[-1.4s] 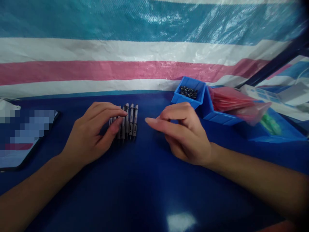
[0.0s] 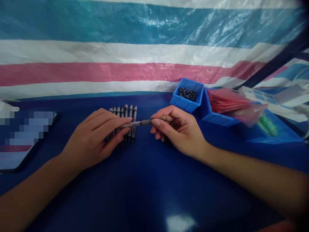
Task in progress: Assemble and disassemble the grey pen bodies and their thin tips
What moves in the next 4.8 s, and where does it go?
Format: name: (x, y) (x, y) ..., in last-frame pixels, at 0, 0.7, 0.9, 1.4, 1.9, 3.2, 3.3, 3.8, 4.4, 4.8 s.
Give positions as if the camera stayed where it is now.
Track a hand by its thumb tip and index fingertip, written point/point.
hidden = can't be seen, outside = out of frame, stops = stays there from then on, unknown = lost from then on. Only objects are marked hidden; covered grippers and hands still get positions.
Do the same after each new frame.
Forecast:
grey pen grip with refill: (152, 121) (145, 132) (145, 133) (145, 133) (146, 134) (145, 135) (145, 136) (146, 132) (146, 131) (151, 126)
clear pen barrel: (129, 125) (133, 133) hidden hidden hidden hidden hidden (132, 133) (132, 132) (136, 127)
left hand: (125, 129)/(134, 122) (129, 136)/(137, 130) (131, 137)/(136, 130) (131, 139)/(136, 131) (132, 139)/(140, 129) (132, 138)/(137, 131) (132, 137)/(138, 132) (131, 138)/(136, 130) (132, 137)/(137, 130) (129, 132)/(135, 125)
right hand: (151, 124)/(153, 120) (151, 133)/(148, 132) (149, 136)/(147, 132) (150, 138)/(147, 132) (148, 137)/(149, 135) (150, 138)/(148, 130) (149, 138)/(148, 136) (148, 138)/(150, 132) (150, 136)/(148, 132) (152, 121)/(153, 122)

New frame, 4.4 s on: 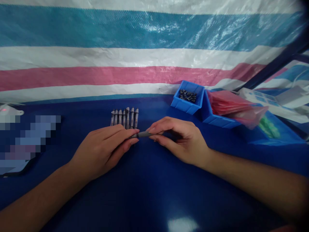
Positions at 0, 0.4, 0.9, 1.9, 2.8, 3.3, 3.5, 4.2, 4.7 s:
grey pen grip with refill: (147, 134) (153, 129) (151, 126) (155, 127) (159, 129) (159, 131) (155, 121) (161, 113) (165, 113)
clear pen barrel: (134, 135) (138, 130) (137, 130) (134, 132) (131, 129) (131, 132) (121, 119) (107, 115) (98, 112)
left hand: (134, 140)/(138, 133) (131, 135)/(137, 128) (131, 134)/(136, 127) (132, 135)/(138, 129) (131, 131)/(132, 127) (130, 133)/(132, 131) (121, 122)/(124, 111) unknown
right hand: (152, 139)/(150, 135) (154, 124)/(155, 125) (154, 127)/(155, 122) (151, 134)/(153, 125) (150, 135)/(150, 129) (154, 134)/(146, 131) (157, 124)/(152, 121) (163, 115)/(154, 100) (162, 115)/(162, 117)

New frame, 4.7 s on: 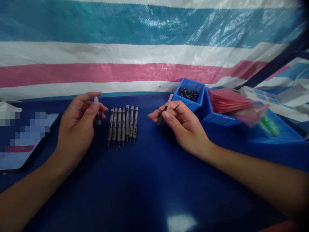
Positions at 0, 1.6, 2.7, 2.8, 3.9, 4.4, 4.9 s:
grey pen grip with refill: (165, 110) (154, 112) (155, 112) (155, 112) (156, 111) (163, 106) (162, 110)
clear pen barrel: (97, 110) hidden (97, 121) (97, 121) (98, 126) (97, 121) (95, 118)
right hand: (162, 112)/(162, 114) (159, 114)/(159, 112) (154, 116)/(153, 112) (155, 116)/(153, 111) (160, 112)/(156, 109) (163, 101)/(161, 107) (159, 105)/(160, 106)

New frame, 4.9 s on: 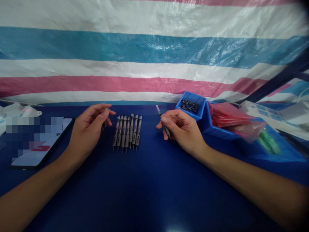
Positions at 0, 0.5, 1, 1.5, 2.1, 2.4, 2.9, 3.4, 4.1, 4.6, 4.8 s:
grey pen grip with refill: (163, 122) (161, 118) (158, 125) (157, 129) (156, 128) (155, 128) (156, 128) (152, 124) stops
clear pen barrel: (103, 125) (106, 115) (105, 118) hidden hidden hidden hidden hidden hidden hidden (105, 126)
grey pen grip with refill: (138, 138) (138, 138) (138, 138) (138, 138) (138, 138) (138, 138) (138, 138) (137, 137) (140, 138) (145, 139) (146, 139)
left hand: (109, 110)/(112, 105) (109, 115)/(113, 105) (107, 123)/(118, 114) (108, 127)/(123, 118) (114, 125)/(122, 120) (114, 126)/(123, 121) (121, 123)/(125, 121) (122, 125)/(126, 120) (123, 127)/(127, 122) (134, 138)/(134, 122) (137, 148)/(139, 128)
right hand: (160, 118)/(162, 117) (155, 133)/(155, 111) (150, 142)/(151, 121) (151, 143)/(149, 126) (153, 140)/(149, 129) (154, 139)/(149, 129) (154, 138)/(150, 126) (151, 152)/(139, 139) (153, 154)/(137, 143) (151, 156)/(139, 145) (151, 156)/(140, 147)

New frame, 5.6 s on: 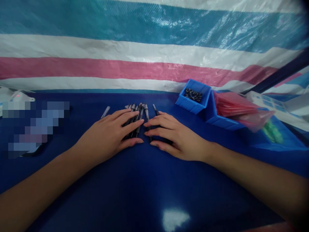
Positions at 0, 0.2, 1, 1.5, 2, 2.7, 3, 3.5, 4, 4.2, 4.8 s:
grey pen grip with refill: (149, 128) (150, 127) (166, 116) (159, 121) (157, 130) (155, 128) stops
clear pen barrel: (147, 112) (148, 111) (145, 112) (147, 121) (147, 131) (145, 129) (146, 129) (146, 128) stops
clear and grey pens in a bunch: (133, 121) (134, 119) (131, 112) stops
left hand: (141, 140)/(143, 123) (140, 139)/(143, 123) (145, 129)/(136, 98) (138, 125)/(145, 118) (147, 134)/(147, 126) (146, 132)/(143, 126) (145, 132)/(148, 121) (146, 132)/(148, 123) (143, 131)/(149, 122) (144, 129)/(146, 125) (143, 129)/(147, 124)
right hand: (153, 145)/(144, 138) (153, 145)/(145, 139) (164, 119)/(166, 112) (163, 120)/(162, 119) (160, 133)/(158, 128) (161, 132)/(157, 134) (161, 130)/(157, 127) (160, 131)/(155, 127) (159, 133)/(154, 126) (160, 131)/(155, 128) (162, 129)/(156, 125)

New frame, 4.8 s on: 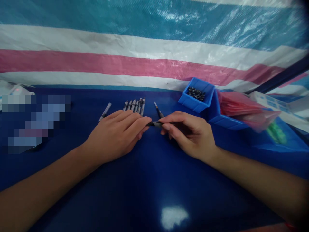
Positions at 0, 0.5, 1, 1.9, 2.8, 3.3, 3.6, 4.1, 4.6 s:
grey pen grip with refill: (159, 124) (160, 124) (161, 127) (161, 147) (170, 121) (171, 117) (172, 115) (172, 114) (171, 113)
clear pen barrel: (147, 124) (147, 123) (145, 125) (140, 135) (124, 114) (117, 103) (115, 96) (105, 90) hidden
left hand: (145, 127)/(150, 122) (141, 125)/(147, 122) (148, 129)/(137, 127) (156, 142)/(144, 140) (133, 111)/(145, 107) (121, 97)/(131, 87) (121, 98)/(118, 74) (110, 93)/(112, 84) (113, 105)/(118, 97)
right hand: (165, 127)/(159, 123) (163, 130)/(163, 126) (162, 133)/(158, 122) (157, 156)/(149, 128) (163, 136)/(169, 101) (163, 129)/(170, 94) (169, 121)/(175, 87) (167, 119)/(171, 93) (167, 119)/(173, 85)

